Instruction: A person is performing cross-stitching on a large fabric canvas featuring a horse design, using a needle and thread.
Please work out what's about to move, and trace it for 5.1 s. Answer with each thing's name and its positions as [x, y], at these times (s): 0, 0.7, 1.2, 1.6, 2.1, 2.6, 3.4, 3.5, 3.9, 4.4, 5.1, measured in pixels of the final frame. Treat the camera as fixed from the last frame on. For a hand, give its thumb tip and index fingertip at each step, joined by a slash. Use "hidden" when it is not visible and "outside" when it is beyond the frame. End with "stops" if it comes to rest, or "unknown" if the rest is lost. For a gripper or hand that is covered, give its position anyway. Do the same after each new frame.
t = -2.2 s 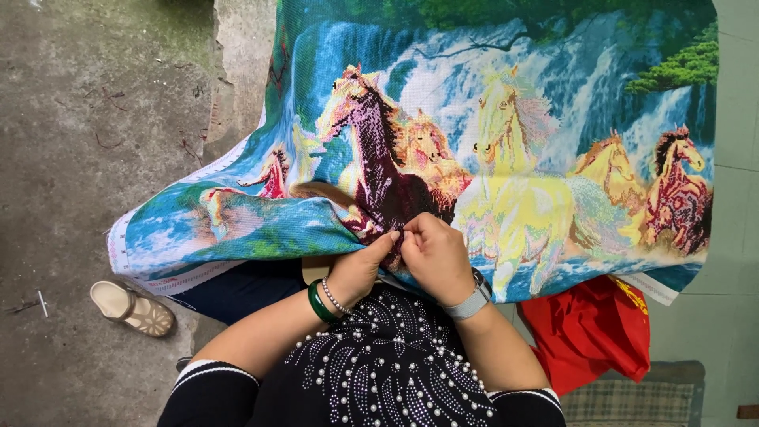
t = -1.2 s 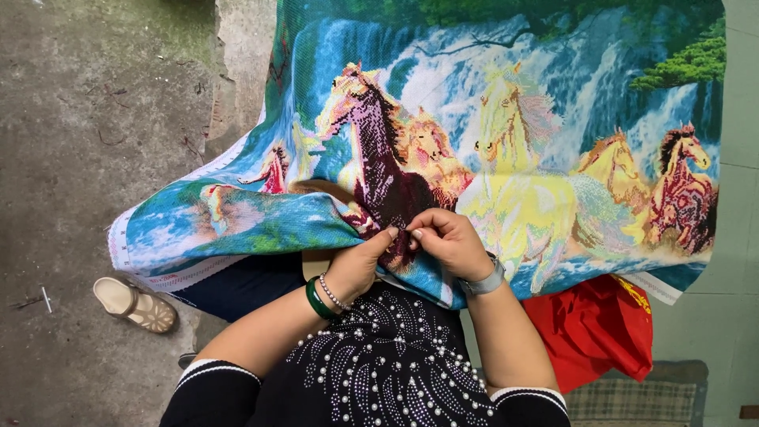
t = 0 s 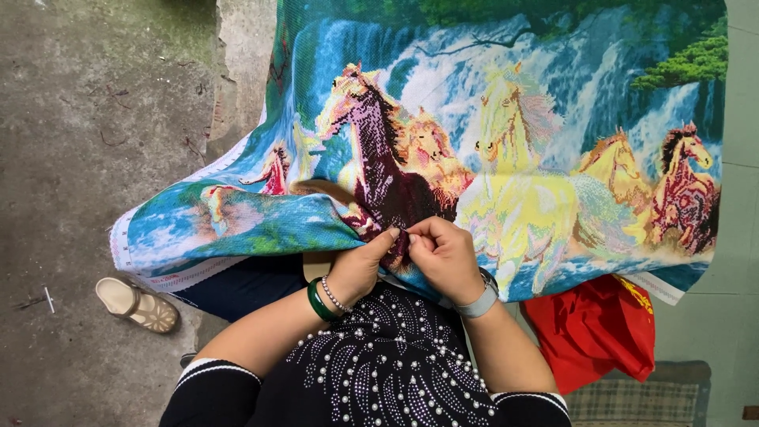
sewing needle with dark thread: [404, 230] [405, 228] [404, 229] [405, 230] [406, 233] [405, 231] [405, 230] [405, 230] [405, 230] [394, 224] [439, 178]
left hand: [401, 238]/[397, 223] [400, 232]/[400, 224] [402, 234]/[399, 224] [399, 237]/[399, 228] [402, 238]/[399, 227] [403, 235]/[397, 224] [401, 236]/[403, 227] [401, 236]/[403, 227] [397, 237]/[402, 229] [404, 246]/[403, 233] [410, 244]/[410, 231]
right hand: [413, 241]/[408, 235] [414, 233]/[408, 228] [413, 234]/[408, 231] [414, 234]/[410, 232] [413, 239]/[409, 235] [413, 236]/[408, 233] [413, 233]/[410, 233] [413, 232]/[409, 233] [412, 233]/[409, 232] [404, 230]/[398, 227] [453, 179]/[451, 181]

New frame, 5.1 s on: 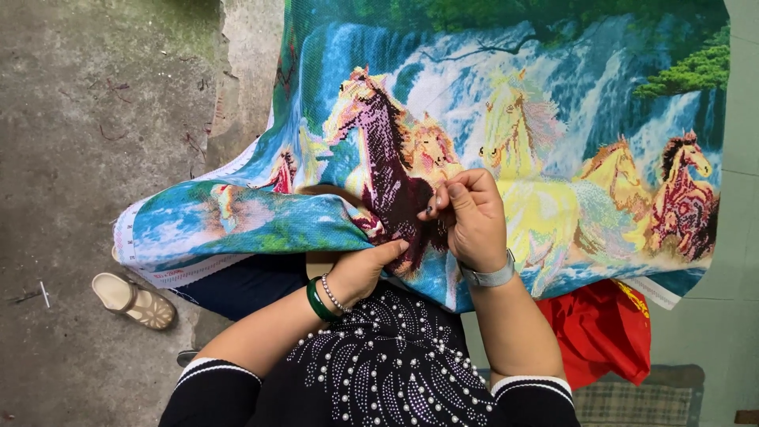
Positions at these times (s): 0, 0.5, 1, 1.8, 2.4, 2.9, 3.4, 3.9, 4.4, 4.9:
sewing needle with dark thread: [444, 179] [431, 211] [412, 238] [412, 238] [413, 237] [406, 237] stops
left hand: [412, 244]/[412, 232] [411, 243]/[414, 232] [411, 245]/[410, 233] [410, 243]/[411, 229] [412, 246]/[409, 237] [396, 236]/[398, 224] [394, 236]/[395, 225] [388, 238]/[392, 231] [391, 238]/[394, 232] [394, 237]/[398, 230]
right hand: [457, 180]/[454, 182] [442, 219]/[435, 217] [425, 242]/[416, 236] [425, 242]/[418, 239] [419, 241]/[416, 241] [411, 244]/[407, 240] stops

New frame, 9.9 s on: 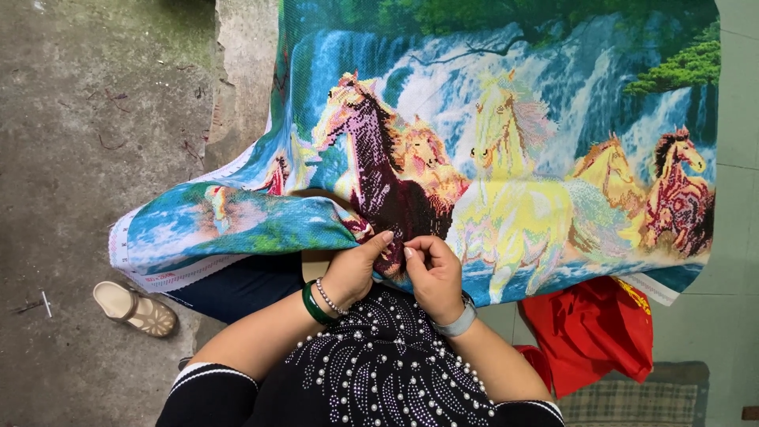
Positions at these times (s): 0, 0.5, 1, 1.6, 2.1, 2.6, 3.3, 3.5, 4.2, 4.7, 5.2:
left hand: [392, 238]/[390, 229] [392, 238]/[388, 226] [391, 240]/[388, 228] [392, 242]/[395, 233] [397, 245]/[400, 237] [401, 246]/[401, 231] [398, 245]/[401, 232] [400, 244]/[397, 230] [395, 241]/[396, 234] [398, 241]/[399, 234] [404, 222]/[422, 224]
right hand: [407, 251]/[403, 246] [408, 254]/[405, 248] [407, 249]/[404, 245] [410, 248]/[406, 246] [414, 247]/[411, 246] [413, 249]/[409, 248] [412, 247]/[406, 247] [408, 254]/[406, 251] [400, 259]/[407, 254] [403, 259]/[416, 252] [403, 342]/[397, 346]

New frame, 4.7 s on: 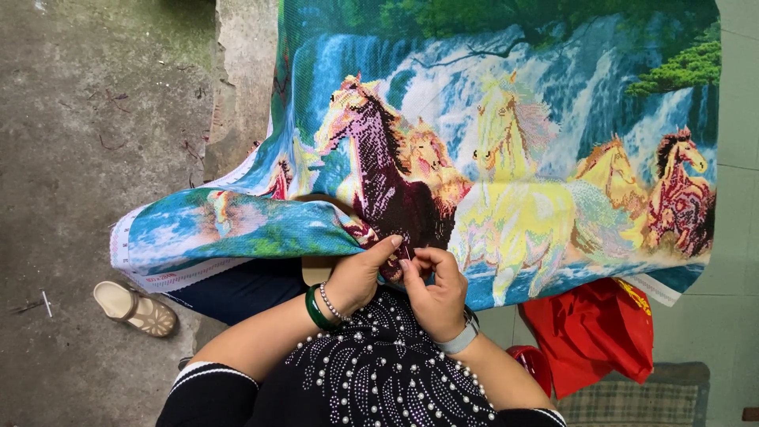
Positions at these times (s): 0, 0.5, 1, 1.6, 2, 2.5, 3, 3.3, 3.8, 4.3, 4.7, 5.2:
horse-print cross-stitch canvas: [458, 159] [458, 151] [475, 153] [478, 152] [481, 153] [491, 161] [492, 146] [490, 141] [484, 136] [484, 132] [485, 137] [479, 140]
sewing needle with dark thread: [408, 254] hidden hidden hidden hidden hidden hidden hidden hidden hidden hidden [474, 204]
left hand: [399, 242]/[399, 235] [405, 223]/[423, 225] [432, 251]/[424, 239] [429, 252]/[428, 247] [440, 257]/[442, 249] [397, 248]/[403, 339] [418, 226]/[432, 228] [402, 176]/[394, 161] [386, 266]/[431, 237] [410, 243]/[418, 237] [397, 248]/[401, 244] [432, 279]/[439, 225]
right hand: [405, 260]/[417, 253] [405, 343]/[400, 347] [399, 274]/[386, 270] [448, 272]/[439, 269] [463, 264]/[457, 262] [471, 202]/[468, 204] [486, 166]/[486, 171] [468, 160]/[465, 163] [458, 162]/[454, 164] [447, 157]/[444, 160] [448, 184]/[441, 189] [499, 195]/[507, 190]

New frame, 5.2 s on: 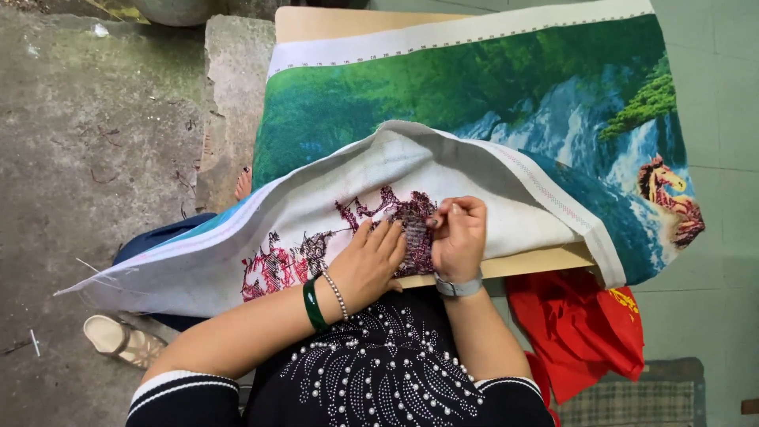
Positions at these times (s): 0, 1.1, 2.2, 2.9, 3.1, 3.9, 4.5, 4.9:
sewing needle with dark thread: [434, 213] [406, 236] [406, 235] [407, 237] [406, 234] [407, 242] stops
right hand: [456, 204]/[462, 199] [408, 241]/[410, 239] [408, 243]/[411, 241] [408, 243]/[411, 242] [408, 241]/[411, 240] [409, 249]/[414, 248] [411, 246]/[413, 246] [415, 249]/[415, 246]

